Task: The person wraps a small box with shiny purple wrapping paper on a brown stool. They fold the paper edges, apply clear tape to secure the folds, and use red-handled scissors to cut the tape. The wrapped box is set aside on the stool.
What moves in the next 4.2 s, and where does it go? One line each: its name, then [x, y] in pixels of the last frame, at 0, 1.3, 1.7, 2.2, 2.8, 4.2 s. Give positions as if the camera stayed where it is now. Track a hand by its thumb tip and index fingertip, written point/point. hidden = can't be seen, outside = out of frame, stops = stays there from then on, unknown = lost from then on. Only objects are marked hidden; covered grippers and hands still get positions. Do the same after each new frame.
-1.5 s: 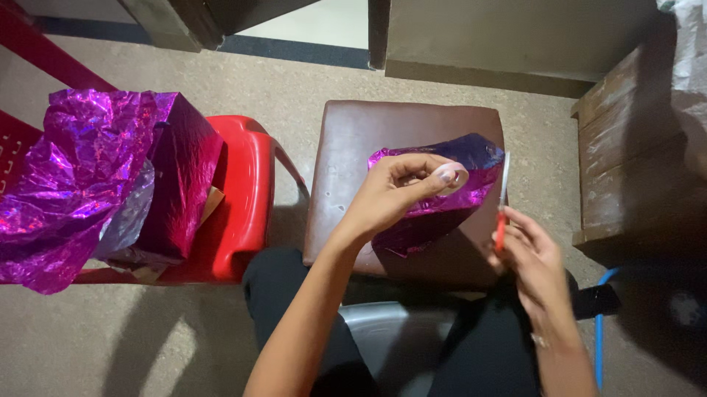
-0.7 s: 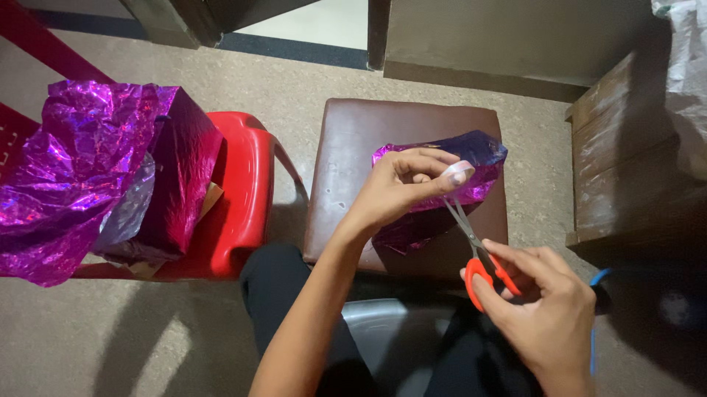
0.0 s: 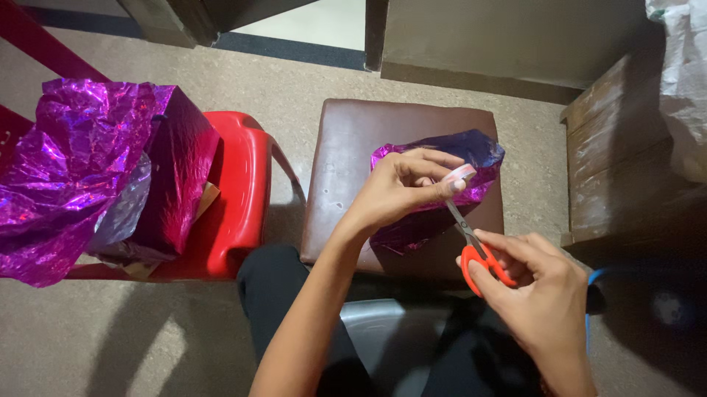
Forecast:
red-handled scissors: [473, 243] [495, 229] [460, 229] [470, 232] stops
roll of clear tape: [457, 178] [452, 161] [453, 145] [437, 177] [461, 184] hidden
left hand: [456, 189]/[461, 177] [450, 169]/[458, 163] [448, 168]/[456, 150] [438, 202]/[442, 171] [430, 213]/[414, 144] [462, 147]/[467, 98]
right hand: [473, 264]/[483, 228] [493, 236]/[513, 223] [463, 233]/[471, 232] [479, 207]/[496, 163] [468, 177]/[477, 160] [448, 177]/[446, 152]

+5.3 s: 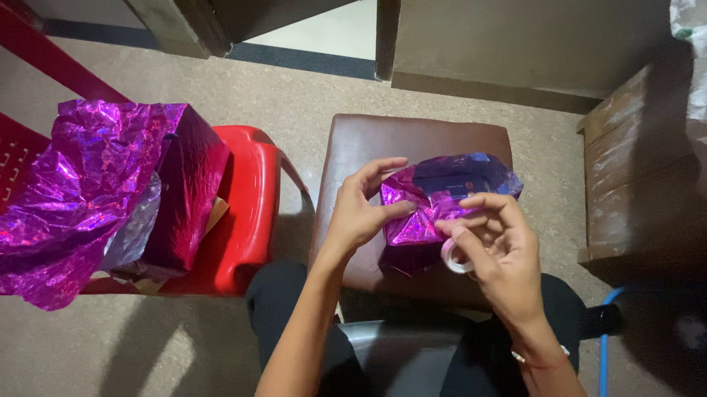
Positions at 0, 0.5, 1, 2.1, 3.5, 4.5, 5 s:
roll of clear tape: [458, 255] [441, 251] [442, 250] [444, 250] [443, 242] stops
left hand: [412, 211]/[405, 164] [405, 206]/[411, 176] [398, 190]/[406, 174] [401, 194]/[407, 175] [405, 199]/[416, 181] [401, 202]/[409, 175] [400, 205]/[412, 182]
right hand: [455, 229]/[463, 204] [442, 225]/[445, 204] [442, 224]/[443, 203] [440, 224]/[443, 203] [445, 217]/[448, 197] [439, 218]/[440, 199] [442, 216]/[445, 196]

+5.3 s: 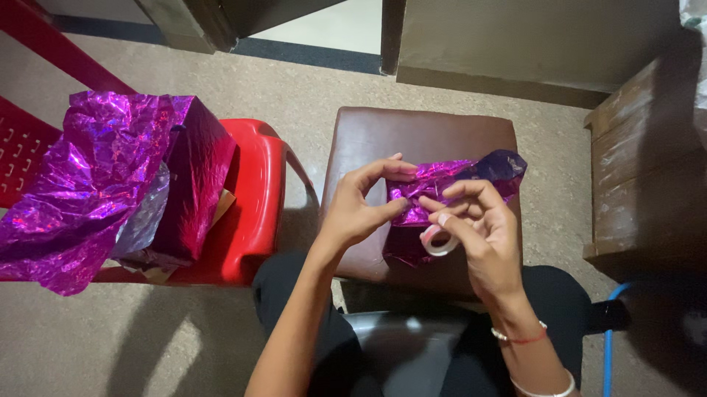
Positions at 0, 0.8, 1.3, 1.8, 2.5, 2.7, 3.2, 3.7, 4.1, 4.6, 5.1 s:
small box in shiny purple wrapping paper: [430, 203] [429, 203] [428, 202] [427, 203] [426, 203] [427, 203] [426, 202] [426, 202] [430, 204] [433, 197] [432, 185]
roll of clear tape: [439, 239] [448, 238] [438, 227] [440, 229] [436, 230] [436, 232] [436, 230] [434, 251] [467, 242] [466, 221] [471, 222]
left hand: [404, 203]/[411, 173] [400, 205]/[410, 179] [402, 205]/[410, 181] [399, 206]/[401, 161] [412, 200]/[401, 159] [413, 202]/[401, 161] [406, 191]/[399, 156] [407, 193]/[400, 157] [407, 199]/[402, 169] [412, 243]/[413, 194] [441, 250]/[423, 206]
right hand: [442, 214]/[446, 193] [450, 209]/[455, 188] [437, 199]/[438, 180] [440, 199]/[440, 180] [436, 203]/[437, 178] [432, 205]/[433, 180] [435, 203]/[436, 183] [435, 222]/[443, 197] [454, 215]/[473, 190] [445, 204]/[463, 183] [440, 216]/[453, 177]

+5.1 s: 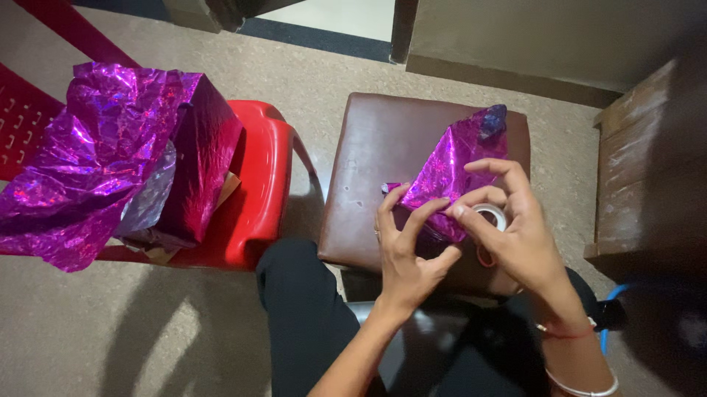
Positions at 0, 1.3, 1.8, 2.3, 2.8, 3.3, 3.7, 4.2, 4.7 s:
left hand: [455, 246]/[440, 201] [452, 244]/[436, 204] [419, 205]/[399, 168] [426, 205]/[429, 184] [433, 205]/[440, 186] [441, 206]/[444, 187] [440, 206]/[442, 184] [436, 204]/[438, 182] [435, 204]/[436, 183]
right hand: [457, 212]/[471, 172] [454, 207]/[479, 175] [450, 212]/[477, 192] [452, 205]/[477, 177] [449, 207]/[470, 174] [450, 207]/[473, 175] [453, 214]/[473, 175] [467, 234]/[471, 184] [481, 249]/[462, 213]

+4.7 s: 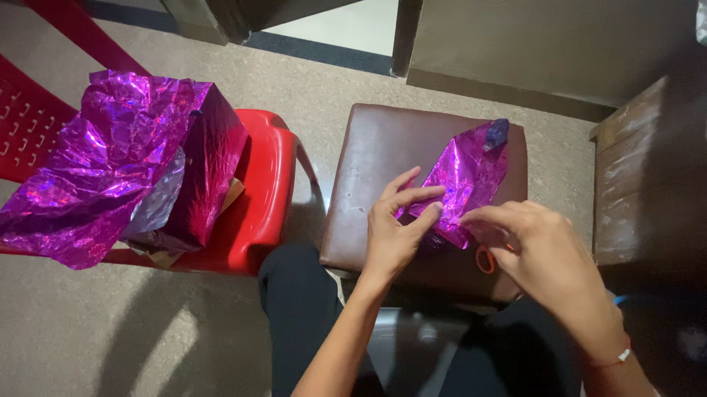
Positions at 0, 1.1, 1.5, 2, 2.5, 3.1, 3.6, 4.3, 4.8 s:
roll of clear tape: hidden hidden [487, 234] [482, 221] [475, 226] [482, 227] [508, 207] [470, 222] hidden
left hand: [437, 208]/[439, 188] [448, 245]/[439, 207] [449, 242]/[439, 207] [449, 242]/[441, 207] [450, 243]/[443, 208] [450, 245]/[442, 210] [447, 240]/[440, 207] [448, 241]/[443, 220] [449, 243]/[444, 224]
right hand: [482, 252]/[464, 216] [478, 249]/[464, 219] [471, 231]/[473, 218] [469, 226]/[467, 208] [472, 211]/[472, 215] [460, 224]/[461, 211] [482, 203]/[480, 194] [449, 222]/[448, 203] [453, 229]/[444, 205]

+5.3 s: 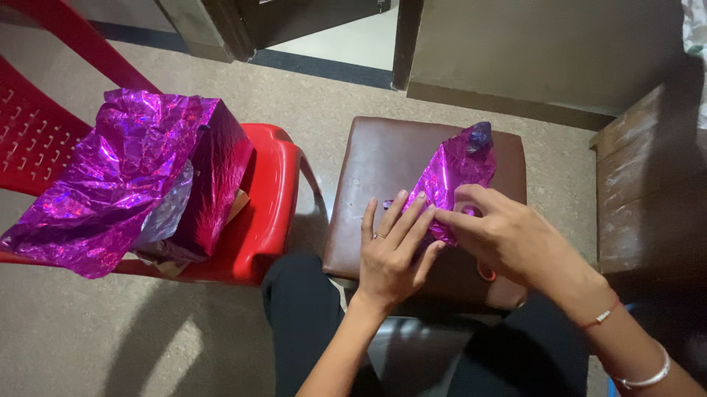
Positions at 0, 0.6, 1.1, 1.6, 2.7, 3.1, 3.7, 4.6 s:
small box in shiny purple wrapping paper: [446, 187] [446, 190] [448, 191] [452, 192] [429, 182] stops
left hand: [438, 242]/[431, 206] [438, 242]/[431, 210] [438, 240]/[432, 210] [444, 253]/[423, 204] [446, 228]/[444, 207] [464, 240]/[446, 205] [473, 192]/[472, 185] [473, 184]/[469, 173]
right hand: [459, 239]/[438, 209] [470, 247]/[452, 211] [478, 253]/[456, 221] [480, 254]/[456, 222] [486, 211]/[487, 196] [492, 207]/[490, 193] [483, 205]/[497, 186] [457, 210]/[481, 193]

